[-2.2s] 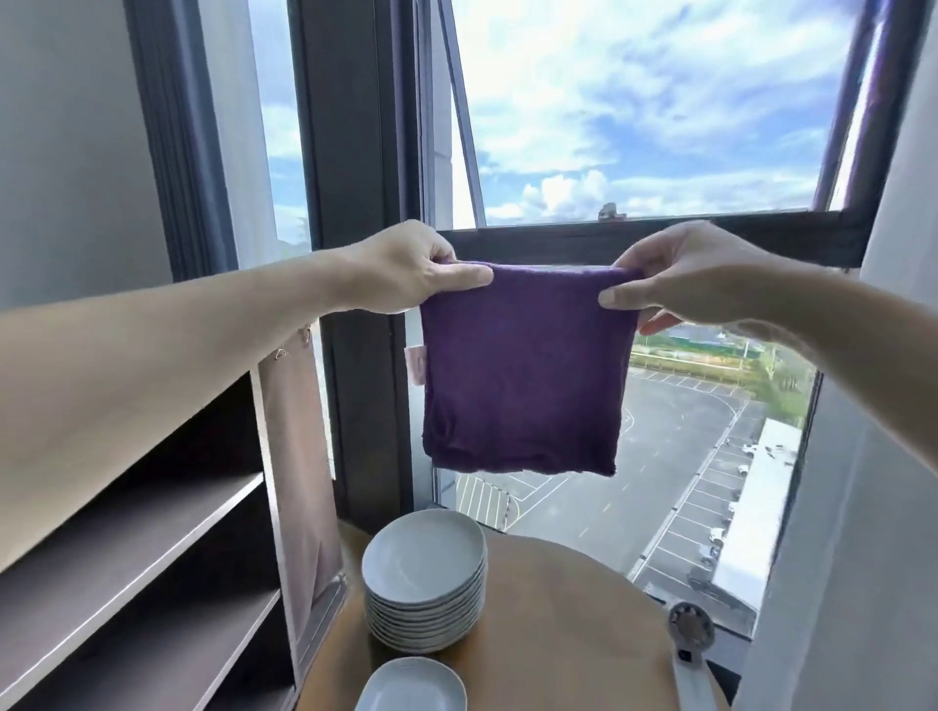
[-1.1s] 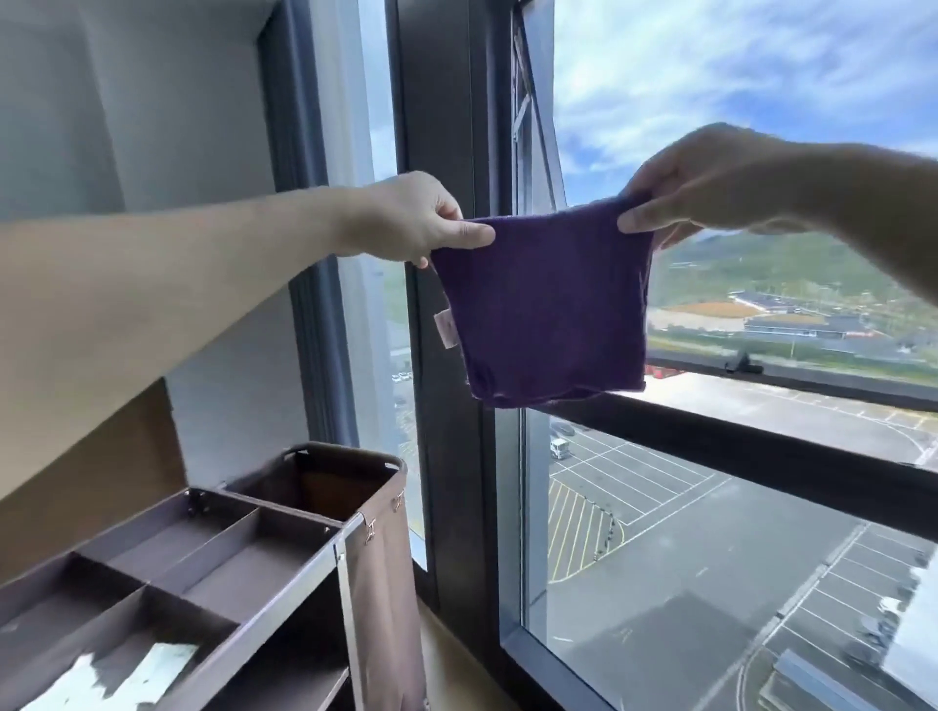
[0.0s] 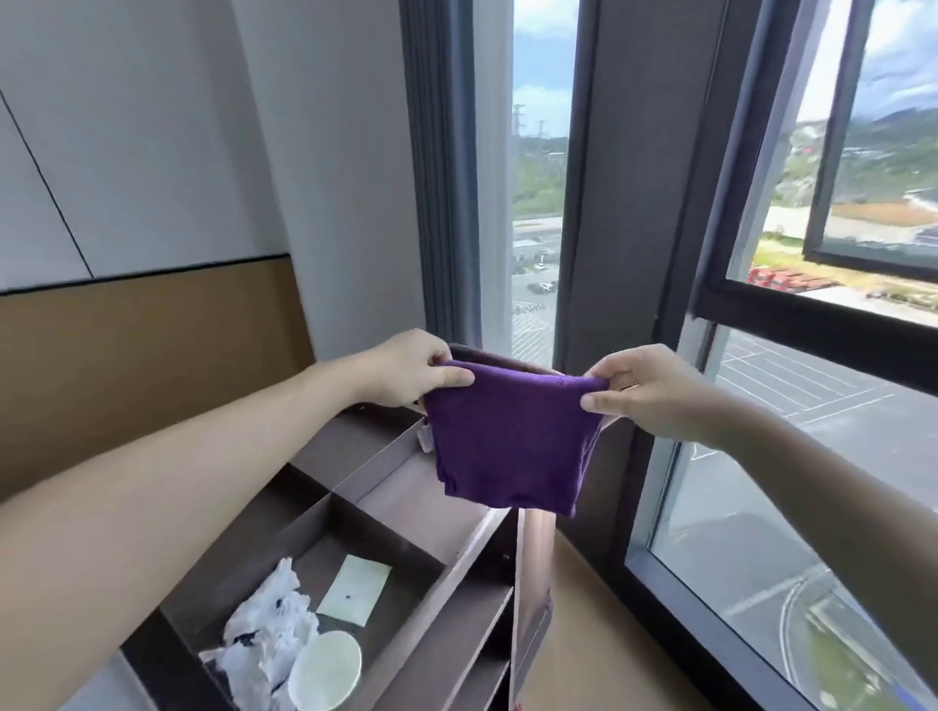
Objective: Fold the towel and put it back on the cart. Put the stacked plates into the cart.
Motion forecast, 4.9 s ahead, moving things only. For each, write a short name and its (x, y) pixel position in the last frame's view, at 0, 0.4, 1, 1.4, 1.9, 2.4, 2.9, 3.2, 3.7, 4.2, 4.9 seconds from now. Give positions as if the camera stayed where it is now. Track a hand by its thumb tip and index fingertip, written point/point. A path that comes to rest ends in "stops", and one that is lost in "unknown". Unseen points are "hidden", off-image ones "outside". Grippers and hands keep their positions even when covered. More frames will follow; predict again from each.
purple towel: (513, 437) (414, 469) (436, 509) (442, 520) stops
left hand: (469, 374)/(441, 385) (403, 409)/(393, 413) (415, 485)/(418, 486) (420, 500)/(428, 482) outside outside outside outside outside outside outside
right hand: (589, 405)/(585, 401) (477, 446)/(479, 447) (478, 491)/(481, 479) (528, 572)/(530, 544) outside outside outside outside outside outside outside

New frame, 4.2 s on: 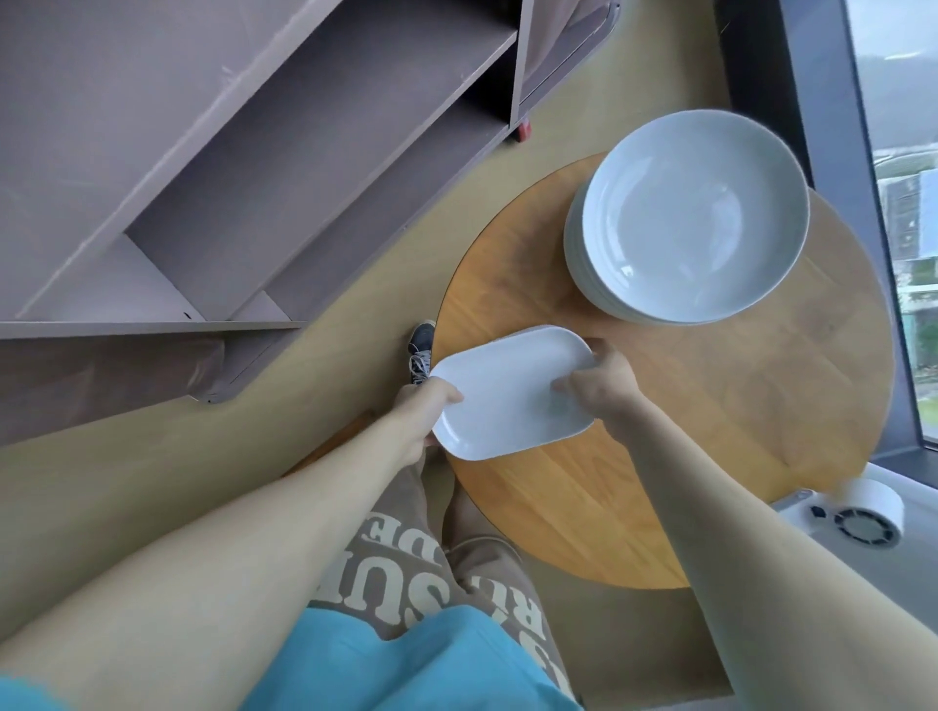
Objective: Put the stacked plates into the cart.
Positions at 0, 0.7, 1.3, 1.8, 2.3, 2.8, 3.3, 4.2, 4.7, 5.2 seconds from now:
stack of white oblong plates: (513, 393) (494, 401) (331, 233) (236, 113) (173, 40) (112, 2) stops
stack of white round plates: (689, 217) (689, 217) (689, 217) (689, 217) (689, 217) (689, 217) (689, 217) (673, 239) (666, 248) (623, 285)
left hand: (458, 398)/(454, 394) (436, 348)/(427, 335) (200, 134)/(174, 110) outside outside (167, 179)/(105, 89) (573, 248)/(604, 182) (598, 204)/(614, 148) (625, 222)/(615, 192) (577, 256)/(557, 219)
right hand: (555, 380)/(576, 345) (525, 433)/(557, 405) (336, 271)/(381, 247) (201, 143)/(277, 164) (145, 64)/(186, 65) (270, 174)/(272, 145) (691, 266)/(678, 241) (699, 273)/(700, 268) (690, 282)/(694, 276) (658, 310)/(663, 303)

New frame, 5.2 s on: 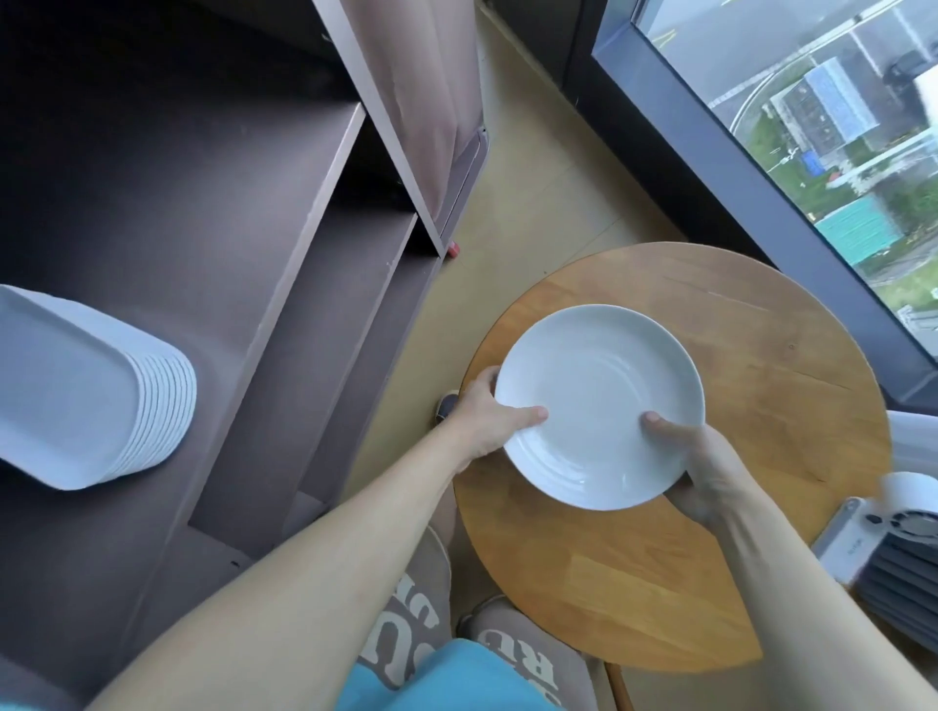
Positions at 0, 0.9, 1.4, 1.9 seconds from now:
stack of white round plates: (598, 406) (318, 233) (252, 195) (183, 156)
left hand: (548, 409)/(517, 372) (248, 272)/(245, 251) unknown
right hand: (637, 418)/(638, 401) (385, 243)/(385, 213) unknown

